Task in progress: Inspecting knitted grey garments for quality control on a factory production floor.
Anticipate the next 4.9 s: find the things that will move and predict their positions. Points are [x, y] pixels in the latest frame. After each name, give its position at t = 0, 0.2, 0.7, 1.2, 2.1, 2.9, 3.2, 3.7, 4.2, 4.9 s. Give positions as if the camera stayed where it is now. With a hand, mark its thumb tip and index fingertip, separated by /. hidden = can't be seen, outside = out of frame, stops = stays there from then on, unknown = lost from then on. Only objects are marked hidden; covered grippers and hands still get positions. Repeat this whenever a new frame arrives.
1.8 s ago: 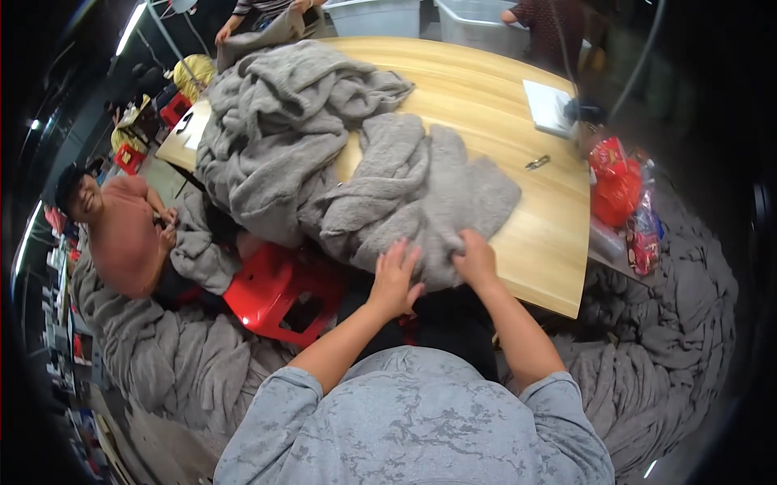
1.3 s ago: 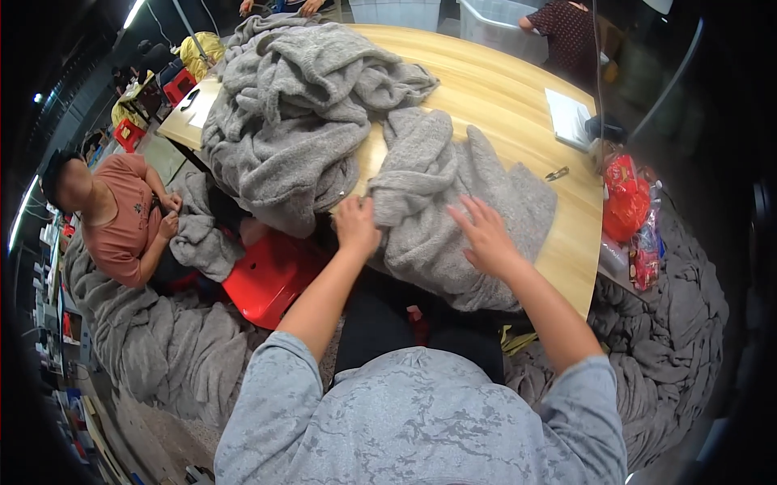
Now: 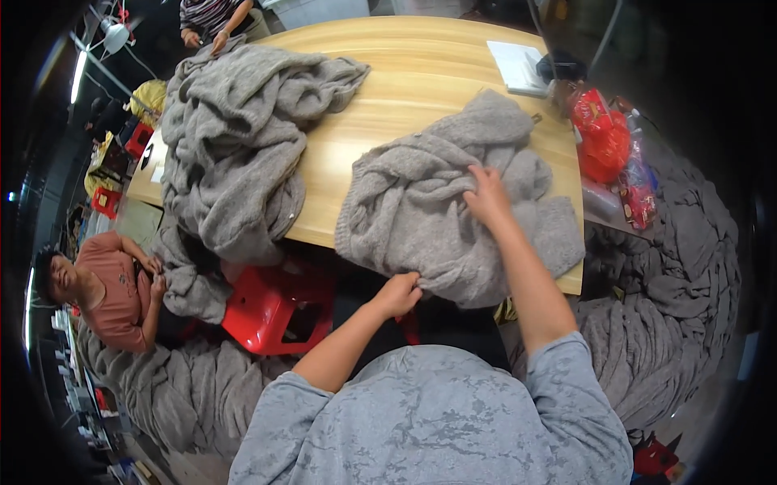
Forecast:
grey knitted buttoned cardigan: [452, 209] [437, 224] [435, 215] [432, 218] [450, 212] [460, 203] [465, 208] [461, 204] stops
small metal thread snips: [535, 119] [535, 119] [535, 119] [535, 119] [535, 119] [538, 135] [554, 131] [499, 141] [405, 165] [413, 163]
left hand: [419, 292]/[418, 283] [400, 298]/[399, 268] [386, 279]/[395, 249] [345, 269]/[342, 271] [394, 209]/[388, 192] [406, 159]/[400, 145] [400, 143]/[395, 137] [394, 167]/[395, 168] [390, 172]/[393, 173] [399, 183]/[400, 185]
right hand: [467, 195]/[473, 173] [437, 280]/[423, 249] [446, 281]/[440, 257] [532, 264]/[539, 261] [471, 175]/[479, 157] [546, 143]/[544, 136] [558, 143]/[556, 135] [443, 180]/[447, 179] [411, 176]/[424, 172] [420, 174]/[431, 175]

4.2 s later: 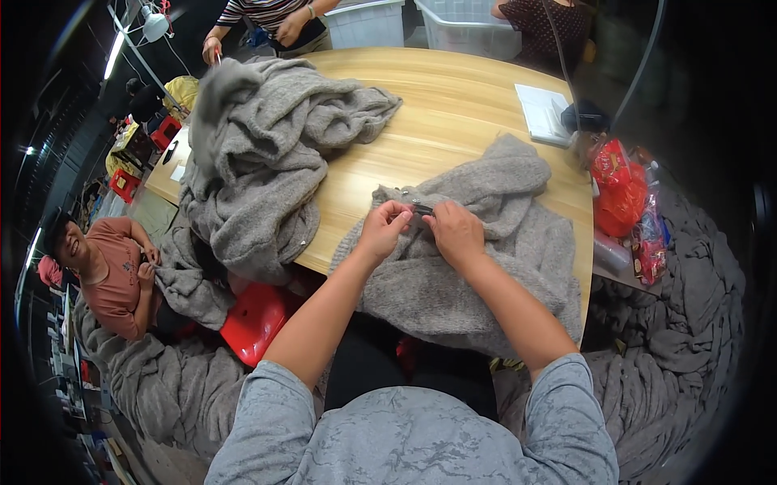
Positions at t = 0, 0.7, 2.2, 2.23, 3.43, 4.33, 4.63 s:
grey knitted buttoned cardigan: [474, 252] [478, 247] [467, 261] [468, 262] [470, 268] [483, 256] [472, 254]
left hand: [408, 212]/[410, 212] [415, 225]/[416, 226] [378, 266]/[389, 253] [380, 269]/[390, 254] [361, 259]/[362, 262] [335, 269]/[335, 270] [349, 260]/[353, 261]
right hand: [427, 219]/[441, 216] [436, 218]/[447, 219] [575, 250]/[562, 235] [577, 264]/[565, 248] [431, 271]/[423, 262] [519, 183]/[515, 178] [576, 181]/[582, 178]

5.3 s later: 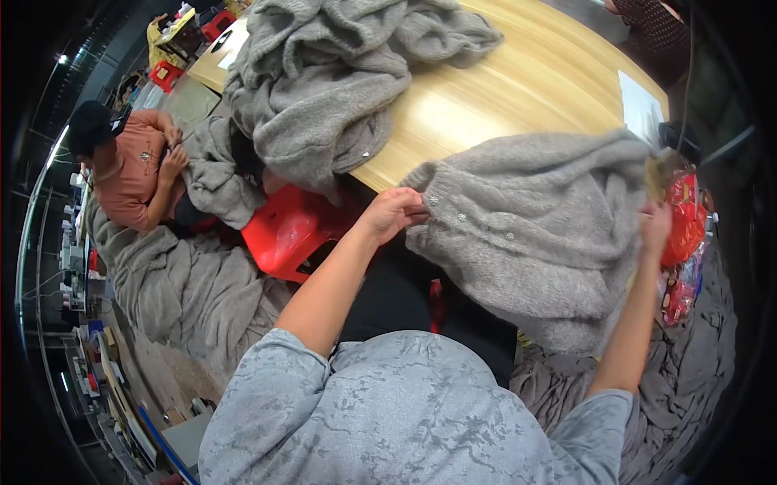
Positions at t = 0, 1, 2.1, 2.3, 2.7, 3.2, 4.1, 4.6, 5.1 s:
grey knitted buttoned cardigan: [540, 230] [540, 236] [512, 244] [512, 244] [512, 244] [512, 244] [535, 225] [533, 235] [507, 225]
small metal thread snips: hidden [435, 203] [646, 225] stops
left hand: [419, 197]/[419, 197] [424, 199]/[422, 200] [345, 159]/[347, 156] [350, 161]/[352, 157] [349, 146]/[356, 144] [356, 156]/[357, 153] [448, 191]/[452, 157] [428, 234]/[421, 222] [445, 202]/[444, 194]
right hand: [652, 205]/[647, 197] [442, 212]/[449, 209] [610, 157]/[615, 139] [388, 238]/[373, 202] [301, 307]/[261, 257] [320, 290]/[300, 242] [606, 245]/[614, 232] [443, 191]/[439, 181] [455, 179]/[460, 186]

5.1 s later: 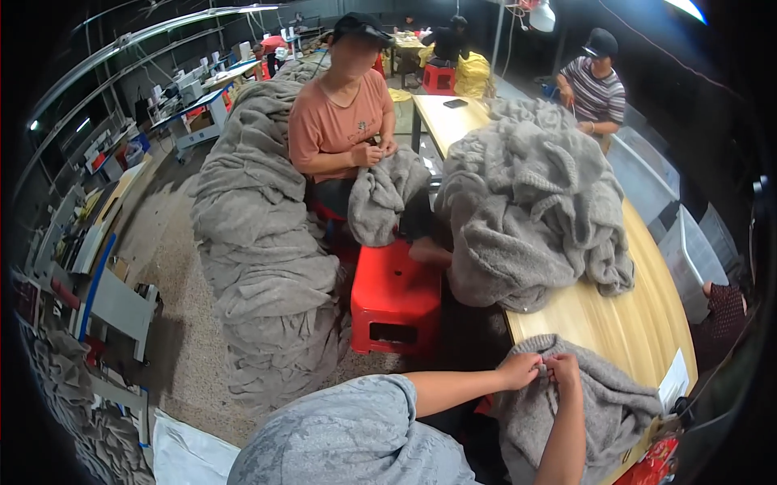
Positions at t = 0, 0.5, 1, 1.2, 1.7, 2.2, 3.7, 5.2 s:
left hand: [536, 370]/[539, 364] [536, 365]/[543, 361] [538, 371]/[540, 361] [538, 367]/[537, 364] [531, 366]/[529, 364] [532, 367]/[531, 365] [537, 364]/[536, 358] [537, 357]/[557, 338]
right hand: [546, 359]/[546, 366] [548, 361]/[548, 368] [548, 366]/[544, 374] [541, 366]/[543, 367] [539, 367]/[540, 366] [542, 364]/[541, 367] [549, 358]/[547, 363] [596, 450]/[604, 449]

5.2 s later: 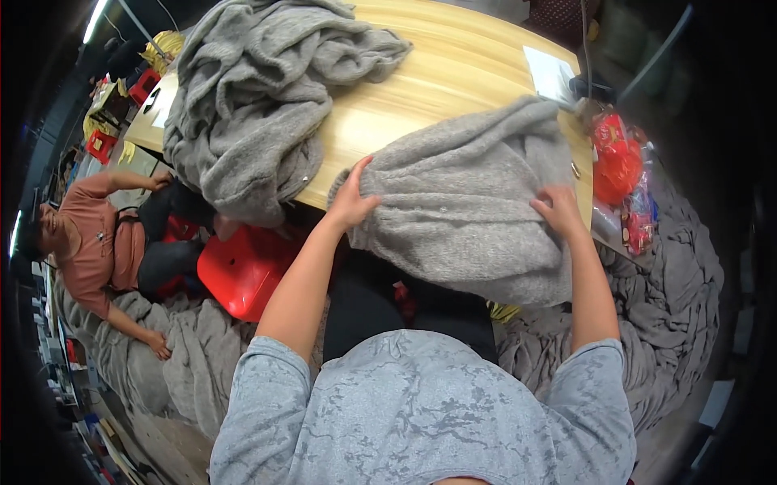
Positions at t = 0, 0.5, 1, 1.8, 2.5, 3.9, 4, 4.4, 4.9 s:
left hand: [374, 194]/[371, 160] [359, 180]/[351, 159] [370, 213]/[375, 202] [383, 213]/[382, 207] [380, 215]/[379, 207] [385, 207]/[387, 196] [386, 207]/[388, 197] [391, 200]/[393, 194] [385, 198]/[384, 198]
right hand: [537, 198]/[545, 190] [483, 206]/[486, 204] [411, 221]/[413, 218] [390, 218]/[393, 212] [392, 219]/[393, 210] [398, 205]/[398, 198] [398, 206]/[397, 198] [399, 203]/[401, 199] [398, 196]/[398, 201]

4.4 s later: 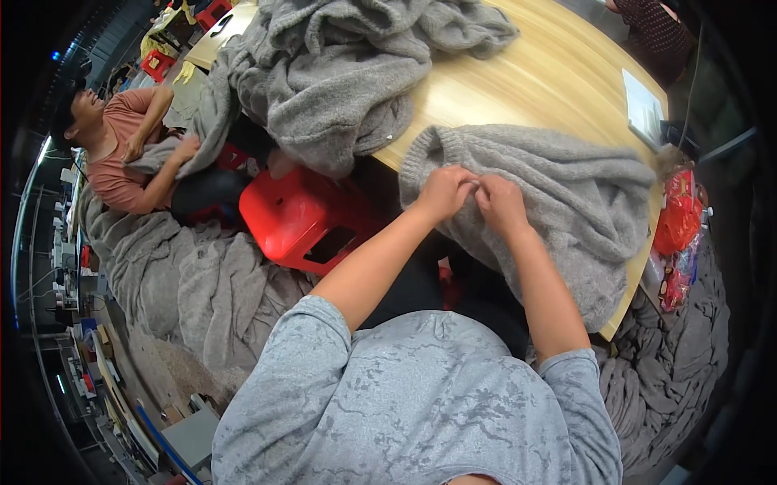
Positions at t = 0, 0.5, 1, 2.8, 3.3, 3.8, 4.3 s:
left hand: [471, 183]/[475, 178] [466, 179]/[464, 178] [462, 182]/[460, 178] [460, 189]/[455, 184] [465, 181]/[461, 178] stops

